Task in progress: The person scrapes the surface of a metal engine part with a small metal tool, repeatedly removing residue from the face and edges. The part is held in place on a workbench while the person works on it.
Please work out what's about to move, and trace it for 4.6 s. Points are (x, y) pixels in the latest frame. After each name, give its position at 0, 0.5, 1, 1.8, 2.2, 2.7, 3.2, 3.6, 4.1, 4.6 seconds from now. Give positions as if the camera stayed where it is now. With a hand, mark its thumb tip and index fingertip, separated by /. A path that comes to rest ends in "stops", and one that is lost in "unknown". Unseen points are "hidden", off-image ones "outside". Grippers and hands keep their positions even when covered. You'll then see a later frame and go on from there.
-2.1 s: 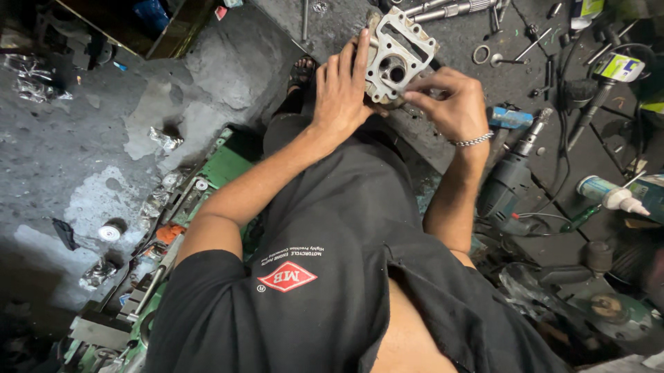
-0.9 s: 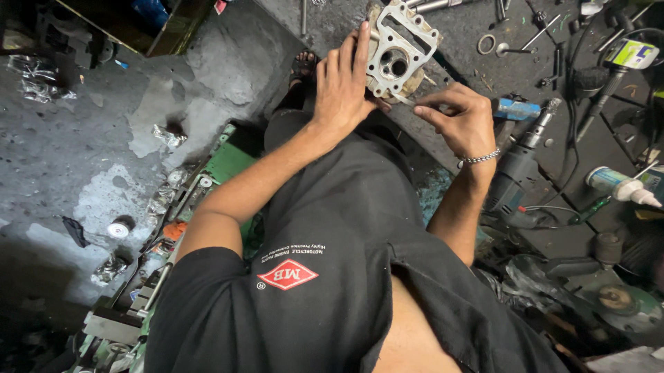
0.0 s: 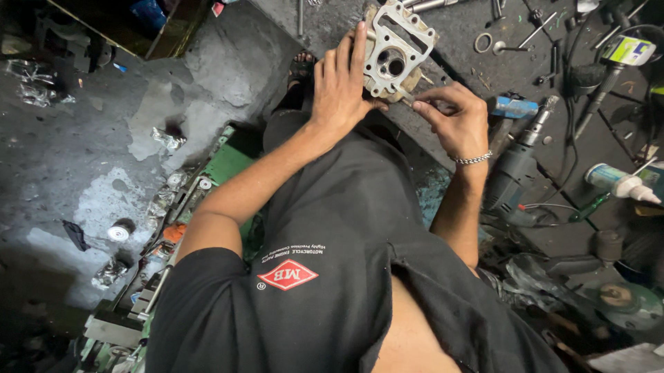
silver metal cylinder head: (397, 50) (395, 50) (395, 51) (392, 56) (392, 56) (393, 56) (389, 52) (382, 52) (378, 55) (386, 51)
small metal scraper knife: (418, 100) (414, 89) (418, 103) (404, 107) (404, 105) (430, 91) (442, 93) (435, 93) (436, 99) (399, 116)
left hand: (385, 109)/(356, 26) (383, 109)/(353, 26) (383, 110)/(352, 28) (377, 109)/(350, 32) (375, 108)/(349, 32) (380, 113)/(351, 31) (383, 98)/(381, 88) (383, 94)/(379, 76) (364, 117)/(357, 111) (342, 94)/(368, 39)
right hand: (415, 106)/(420, 96) (411, 93)/(417, 86) (417, 109)/(423, 97) (405, 111)/(412, 104) (402, 106)/(409, 101) (427, 97)/(436, 86) (443, 96)/(450, 89) (437, 98)/(444, 90) (437, 102)/(445, 96) (400, 115)/(405, 106)

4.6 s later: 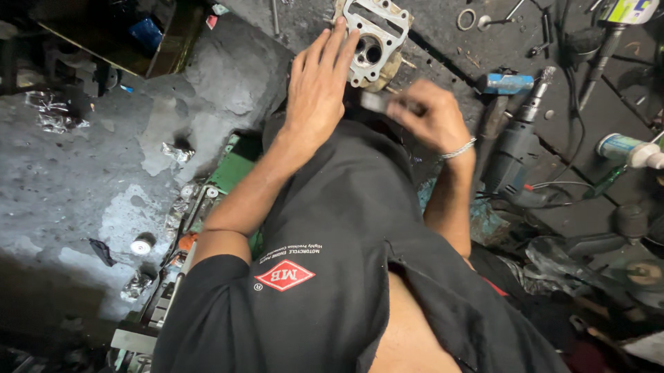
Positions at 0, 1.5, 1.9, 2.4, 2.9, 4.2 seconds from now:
silver metal cylinder head: (373, 39) (384, 37) (384, 39) (383, 38) (384, 36) (391, 27)
small metal scraper knife: (394, 106) (428, 66) (451, 50) (428, 61) (427, 59) (446, 41)
left hand: (333, 89)/(352, 29) (351, 76)/(360, 25) (352, 76)/(359, 27) (349, 75)/(357, 28) (354, 74)/(361, 22) (377, 67)/outside
right hand: (395, 104)/(399, 94) (429, 64)/(432, 53) (454, 56)/(454, 39) (425, 71)/(425, 57) (429, 66)/(432, 55) (442, 51)/(448, 45)

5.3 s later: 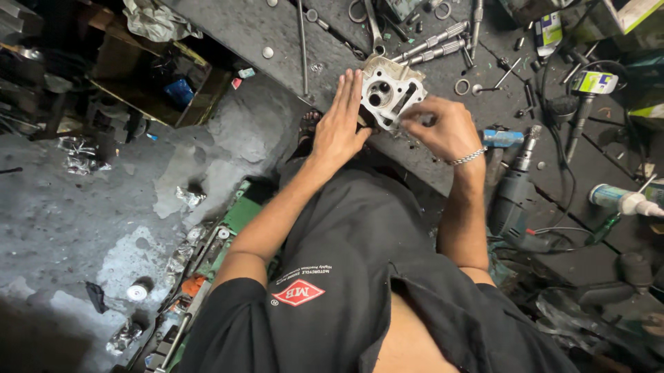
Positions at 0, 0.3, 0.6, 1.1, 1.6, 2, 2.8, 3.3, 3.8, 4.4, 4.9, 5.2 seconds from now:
small metal scraper knife: (405, 119) (407, 110) (415, 103) (427, 104) (436, 105) (418, 128) (419, 124) (432, 117) (429, 118) (421, 126) (426, 120) (441, 107)
right hand: (413, 110)/(415, 102) (409, 111)/(411, 102) (404, 118)/(405, 108) (420, 119)/(421, 108) (430, 118)/(430, 108) (427, 117)/(430, 107) (424, 121)/(426, 111) (436, 116)/(439, 105) (429, 118)/(432, 109) (418, 127)/(420, 117) (425, 122)/(426, 113) (443, 108)/(446, 100)

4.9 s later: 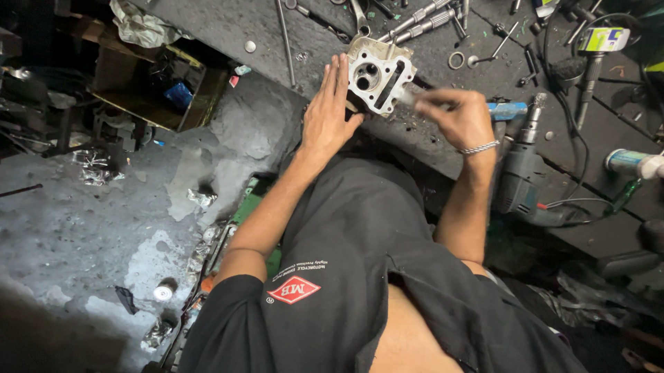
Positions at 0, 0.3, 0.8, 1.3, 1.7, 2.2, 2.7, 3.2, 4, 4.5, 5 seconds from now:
silver metal cylinder head: (379, 77) (380, 77) (379, 83) (371, 86) (371, 87) (371, 90) (375, 91) (373, 94) (363, 93) stops
small metal scraper knife: (421, 102) (436, 86) (430, 105) (425, 99) (413, 120) (426, 93) (414, 111) (413, 128) (396, 137) (412, 131) (408, 130)
left hand: (362, 119)/(340, 56) (362, 120)/(341, 57) (360, 124)/(339, 56) (354, 127)/(334, 57) (355, 128)/(335, 57) (357, 130)/(336, 60) (358, 131)/(341, 63) (356, 132)/(340, 65) (341, 130)/(339, 59) stops
right hand: (420, 104)/(421, 94) (438, 87)/(440, 78) (431, 109)/(432, 98) (416, 113)/(420, 102) (413, 123)/(417, 113) (417, 110)/(423, 101) (408, 123)/(416, 115) (409, 136)/(414, 130) (399, 135)/(405, 130) (409, 130)/(417, 126) (405, 127)/(412, 125)

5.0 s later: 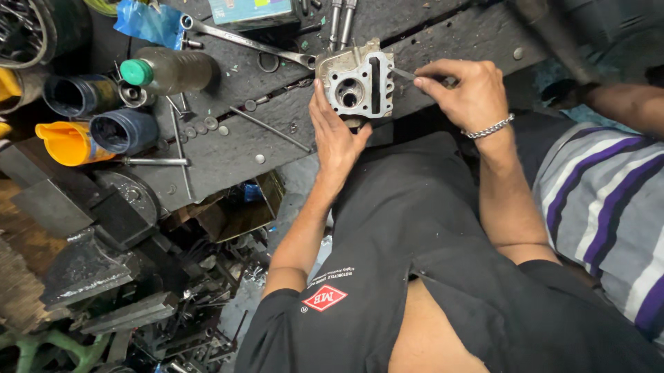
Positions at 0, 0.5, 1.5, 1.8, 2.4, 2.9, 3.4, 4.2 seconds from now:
silver metal cylinder head: (357, 84) (356, 85) (356, 84) (357, 83) (360, 67) (356, 60) (356, 52) (354, 46)
small metal scraper knife: (421, 79) (421, 81) (414, 66) (422, 62) (431, 48) (426, 27) (409, 38) (418, 14)
left hand: (368, 126)/(314, 83) (368, 127)/(313, 84) (369, 123)/(312, 83) (369, 121)/(311, 80) (366, 109)/(314, 65) (367, 103)/(310, 63) (361, 106)/(311, 58) (371, 92)/(315, 69)
right hand: (416, 79)/(421, 69) (417, 82)/(420, 74) (413, 70)/(414, 59) (422, 67)/(423, 56) (433, 51)/(430, 42) (424, 35)/(422, 25) (410, 43)/(407, 34) (418, 19)/(415, 11)

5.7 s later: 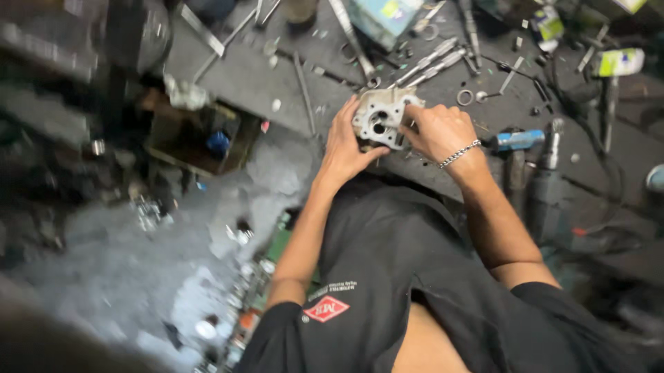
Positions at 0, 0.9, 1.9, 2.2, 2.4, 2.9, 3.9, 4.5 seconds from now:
silver metal cylinder head: (386, 118) (417, 138) (435, 141) (436, 141) (436, 140) (435, 141) (445, 122) (436, 111)
small metal scraper knife: (406, 123) (512, 133) (627, 126) outside outside outside hidden hidden
left hand: (387, 154)/(354, 101) (407, 161)/(423, 112) (413, 166)/(450, 103) (414, 167)/(449, 104) (414, 167)/(448, 103) (413, 168)/(448, 103) (421, 154)/(461, 87) (426, 147)/(422, 67)
right hand: (398, 126)/(408, 114) (492, 149)/(512, 129) outside unknown

